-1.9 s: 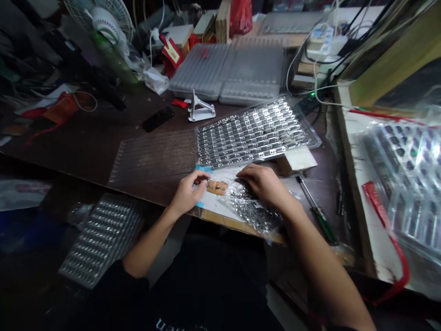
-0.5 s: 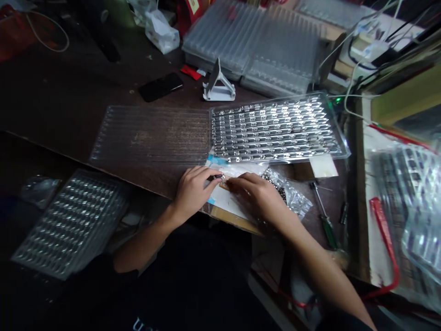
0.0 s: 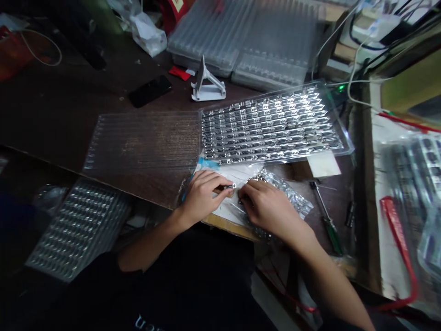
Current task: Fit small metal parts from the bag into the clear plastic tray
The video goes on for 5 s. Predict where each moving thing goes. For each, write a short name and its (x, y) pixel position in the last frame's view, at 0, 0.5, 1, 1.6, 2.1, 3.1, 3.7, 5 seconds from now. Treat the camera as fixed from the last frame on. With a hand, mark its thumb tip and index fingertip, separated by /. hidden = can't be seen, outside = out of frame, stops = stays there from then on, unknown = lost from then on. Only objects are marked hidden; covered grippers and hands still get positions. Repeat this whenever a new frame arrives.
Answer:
small silver metal link: (230, 186) (229, 185) (189, 173) (175, 163) (176, 163) (153, 165) stops
small silver metal link: hidden hidden hidden hidden hidden (212, 181) (221, 186) (221, 183)
left hand: (232, 187)/(231, 187) (231, 187)/(231, 187) (193, 173)/(195, 172) (179, 162)/(181, 161) (173, 163)/(177, 162) (214, 181)/(218, 180) (221, 187)/(221, 188) (222, 186)/(220, 184)
right hand: (243, 196)/(241, 197) (246, 195)/(238, 195) (241, 189)/(234, 190) (227, 194)/(212, 191) (238, 187)/(237, 184) (245, 182)/(235, 181) (240, 184)/(230, 184) (234, 186)/(232, 182)

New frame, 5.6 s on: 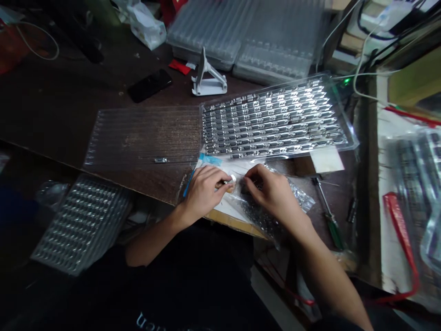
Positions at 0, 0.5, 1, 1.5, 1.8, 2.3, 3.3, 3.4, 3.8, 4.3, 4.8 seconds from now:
small silver metal link: (228, 182) (208, 175) (185, 157) (187, 153) (162, 159) stops
small silver metal link: hidden hidden hidden hidden hidden (219, 174) (210, 176) (210, 181) (227, 182) (230, 181) (219, 175)
left hand: (234, 182)/(229, 183) (209, 176)/(207, 170) (182, 157)/(184, 158) (189, 158)/(196, 154) (236, 155)/(236, 154) (219, 175)/(224, 174) (211, 177)/(212, 177) (211, 182)/(211, 180) (231, 183)/(229, 182) (232, 182)/(231, 182) (219, 177)/(220, 175)
right hand: (247, 178)/(244, 178) (227, 185)/(220, 184) (229, 184)/(224, 185) (226, 184)/(219, 191) (259, 184)/(252, 182) (266, 192)/(267, 195) (228, 183)/(221, 183) (228, 185)/(220, 186) (255, 188)/(254, 182) (273, 183)/(265, 185) (243, 179)/(236, 179)

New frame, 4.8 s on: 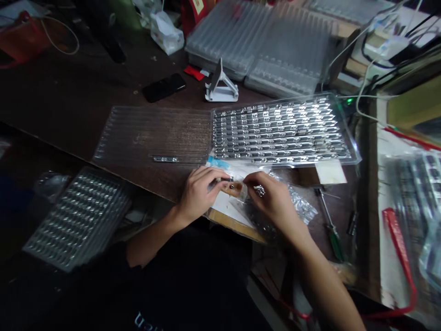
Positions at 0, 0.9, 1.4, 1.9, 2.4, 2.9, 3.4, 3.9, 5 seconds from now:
small silver metal link: (227, 179) (195, 159) (190, 161) (184, 163) stops
small silver metal link: hidden hidden hidden (247, 159) (227, 186) (227, 183) (219, 180) (236, 187) (196, 160)
left hand: (228, 181)/(229, 179) (188, 159)/(190, 158) (228, 160)/(231, 158) (253, 163)/(254, 163) (230, 186)/(230, 186) (224, 182)/(227, 183) (222, 182)/(223, 180) (238, 188)/(238, 188) (195, 160)/(197, 161)
right hand: (250, 185)/(243, 185) (268, 188)/(259, 185) (271, 198)/(266, 203) (272, 195)/(266, 198) (271, 183)/(263, 185) (242, 186)/(236, 186) (242, 192)/(231, 185) (267, 196)/(264, 199) (236, 192)/(222, 186)

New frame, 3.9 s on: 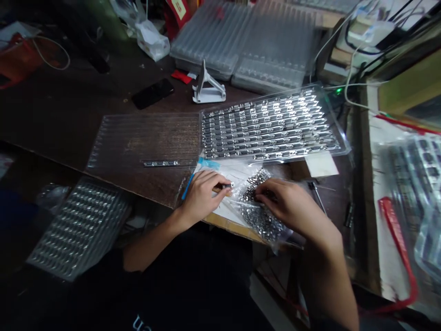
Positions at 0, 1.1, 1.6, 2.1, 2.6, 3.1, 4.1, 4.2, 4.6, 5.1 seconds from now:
small silver metal link: (228, 186) (187, 161) (164, 163) stops
small silver metal link: hidden hidden hidden hidden (227, 174) (220, 186) (225, 186) (226, 187) (229, 186) (212, 182)
left hand: (229, 186)/(228, 186) (185, 162)/(188, 162) (166, 160)/(173, 154) (260, 157)/(263, 154) (226, 173)/(232, 172) (220, 186)/(222, 186) (228, 188)/(227, 187) (231, 189)/(231, 187) (229, 186)/(229, 187) (217, 182)/(218, 178)
right hand: (258, 192)/(255, 195) (227, 190)/(213, 185) (260, 196)/(254, 194) (263, 192)/(258, 198) (260, 187)/(249, 191) (247, 184)/(238, 183) (245, 187)/(243, 186) (246, 187)/(242, 189) (252, 182)/(242, 180) (230, 186)/(223, 186)

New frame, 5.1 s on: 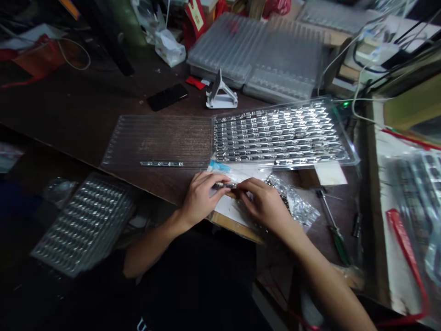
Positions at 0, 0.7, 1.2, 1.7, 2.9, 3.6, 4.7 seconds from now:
small silver metal link: (225, 185) (196, 163) (186, 164) stops
small silver metal link: hidden hidden hidden (287, 157) (231, 189) (221, 188) (237, 190)
left hand: (229, 185)/(231, 181) (193, 162)/(195, 162) (248, 163)/(253, 162) (285, 162)/(286, 162) (232, 189)/(233, 190) (221, 190)/(224, 187) (238, 189)/(238, 190)
right hand: (242, 190)/(233, 189) (264, 189)/(254, 185) (272, 199)/(268, 205) (272, 194)/(265, 197) (251, 190)/(243, 191) (234, 193)/(226, 192) (256, 185)/(245, 183)

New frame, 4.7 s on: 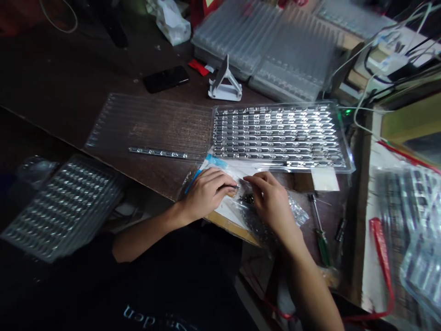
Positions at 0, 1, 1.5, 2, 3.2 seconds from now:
small silver metal link: (232, 188) (192, 156) (184, 156) stops
small silver metal link: hidden hidden hidden (304, 163) (224, 181)
left hand: (234, 186)/(233, 187) (189, 153)/(190, 154) (257, 160)/(261, 163) (304, 160)/(303, 161) (225, 179)/(223, 181)
right hand: (252, 183)/(240, 180) (231, 191)/(222, 184) (264, 202)/(259, 205) (268, 194)/(255, 192) (243, 185)/(232, 186)

